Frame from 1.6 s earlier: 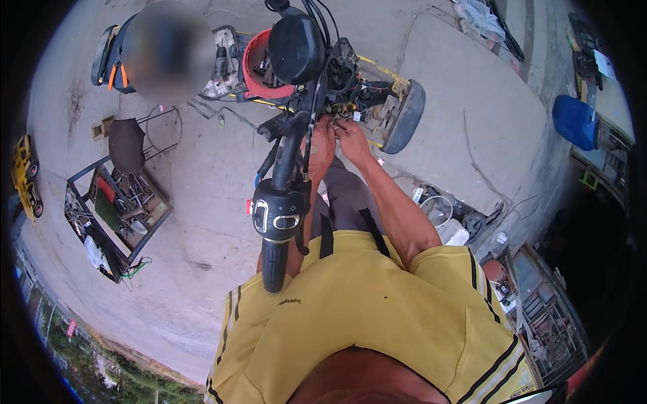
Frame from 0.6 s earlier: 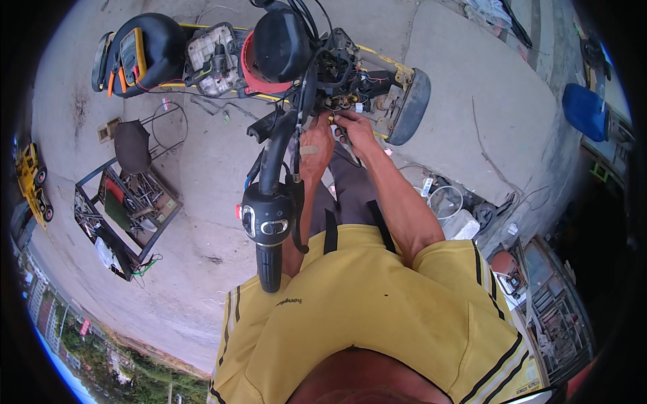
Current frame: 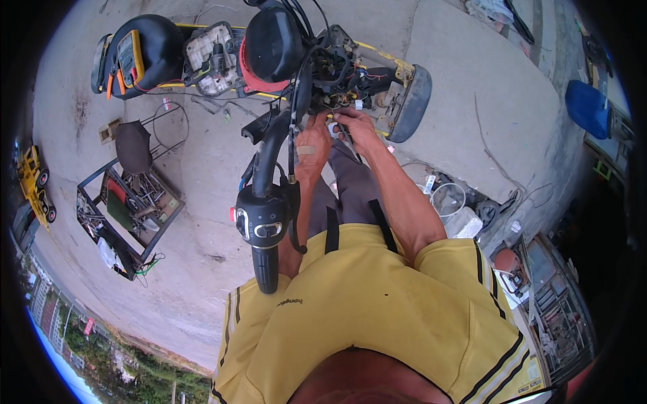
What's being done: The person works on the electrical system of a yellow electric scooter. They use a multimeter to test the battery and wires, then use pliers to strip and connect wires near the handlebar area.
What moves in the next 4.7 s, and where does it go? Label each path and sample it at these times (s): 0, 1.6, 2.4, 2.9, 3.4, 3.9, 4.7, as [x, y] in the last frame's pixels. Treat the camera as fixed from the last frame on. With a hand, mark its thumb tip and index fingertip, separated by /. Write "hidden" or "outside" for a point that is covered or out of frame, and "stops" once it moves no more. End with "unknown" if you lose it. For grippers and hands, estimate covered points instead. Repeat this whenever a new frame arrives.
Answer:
left hand: [322, 126]/[326, 111] [324, 112]/[304, 79] [323, 111]/[303, 77] [322, 110]/[303, 77] [322, 113]/[303, 78] [321, 107]/[308, 78] [313, 105]/[283, 78]
right hand: [336, 115]/[332, 113] [347, 110]/[346, 108] [356, 106]/[353, 112] [358, 110]/[354, 110] [346, 106]/[347, 108] [345, 110]/[342, 108] [340, 110]/[338, 110]

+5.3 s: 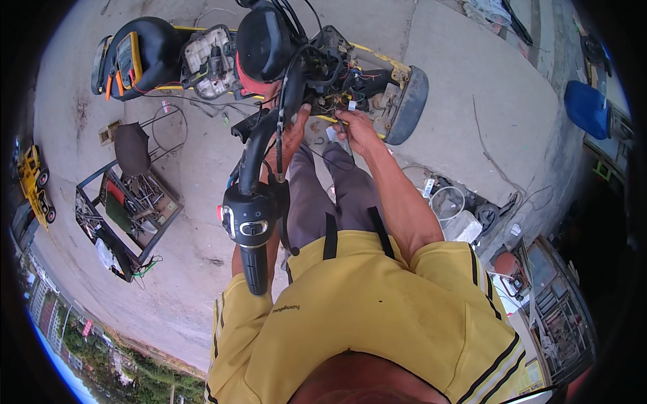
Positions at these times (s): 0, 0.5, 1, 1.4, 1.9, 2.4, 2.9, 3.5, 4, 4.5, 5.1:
right hand: [337, 110]/[337, 113] [336, 110]/[336, 113] [344, 111]/[342, 110] [348, 106]/[343, 105] stops

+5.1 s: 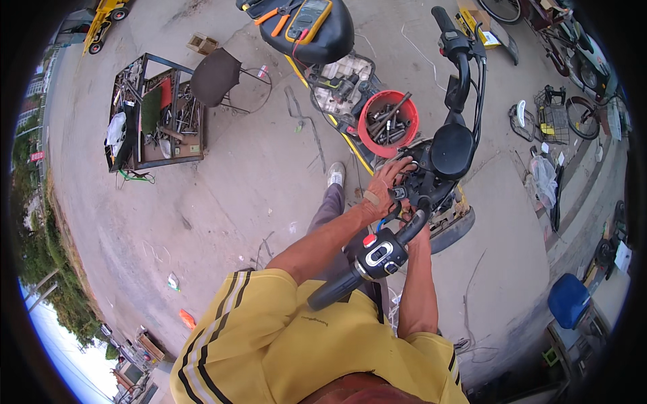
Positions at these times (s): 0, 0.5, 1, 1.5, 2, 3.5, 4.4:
left hand: [410, 202]/[414, 167] [407, 190]/[408, 165] [408, 198]/[411, 166] [404, 188]/[409, 161] [402, 191]/[404, 171] [398, 203]/[398, 197] [398, 202]/[397, 197]
right hand: [416, 204]/[411, 202] [411, 204]/[408, 205] [409, 204]/[408, 203] [410, 204]/[408, 202] [403, 204]/[403, 201] stops

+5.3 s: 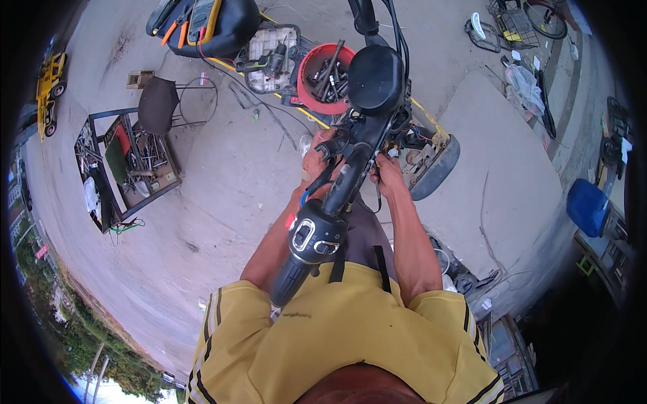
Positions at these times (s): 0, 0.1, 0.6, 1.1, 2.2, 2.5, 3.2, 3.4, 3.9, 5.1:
left hand: [344, 155]/[339, 133] [351, 153]/[344, 122] [360, 142]/[351, 111] [363, 147]/[353, 109] [362, 151]/[354, 110] [370, 149]/[360, 112] [369, 146]/[353, 108] [365, 145]/[352, 108] [363, 140]/[351, 111] [360, 140]/[351, 112]
right hand: [372, 153]/[373, 155] [374, 153]/[374, 155] [376, 155]/[376, 153] [376, 153]/[375, 150] [376, 145]/[378, 147] [379, 141]/[375, 146] [377, 146]/[376, 149] [376, 147]/[375, 151] [368, 149]/[368, 152] [376, 151]/[378, 151]

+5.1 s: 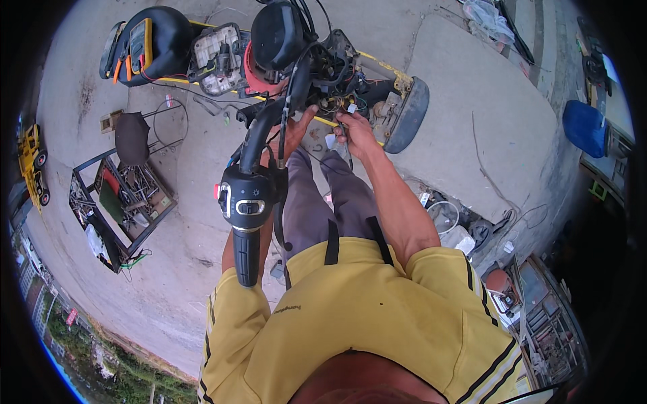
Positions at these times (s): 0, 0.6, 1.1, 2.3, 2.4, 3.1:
short black cable with white connector: [344, 134] [344, 135] [343, 134] [351, 159] [352, 160] [338, 160]
left hand: [312, 106]/[295, 82] [310, 103]/[292, 80] [309, 102]/[292, 79] [295, 183]/[292, 176] [295, 196]/[296, 192] outside
right hand: [338, 113]/[340, 114] [338, 113]/[340, 114] [338, 113]/[338, 114] [349, 145]/[344, 147] [350, 148]/[345, 150] [343, 142]/[336, 142]

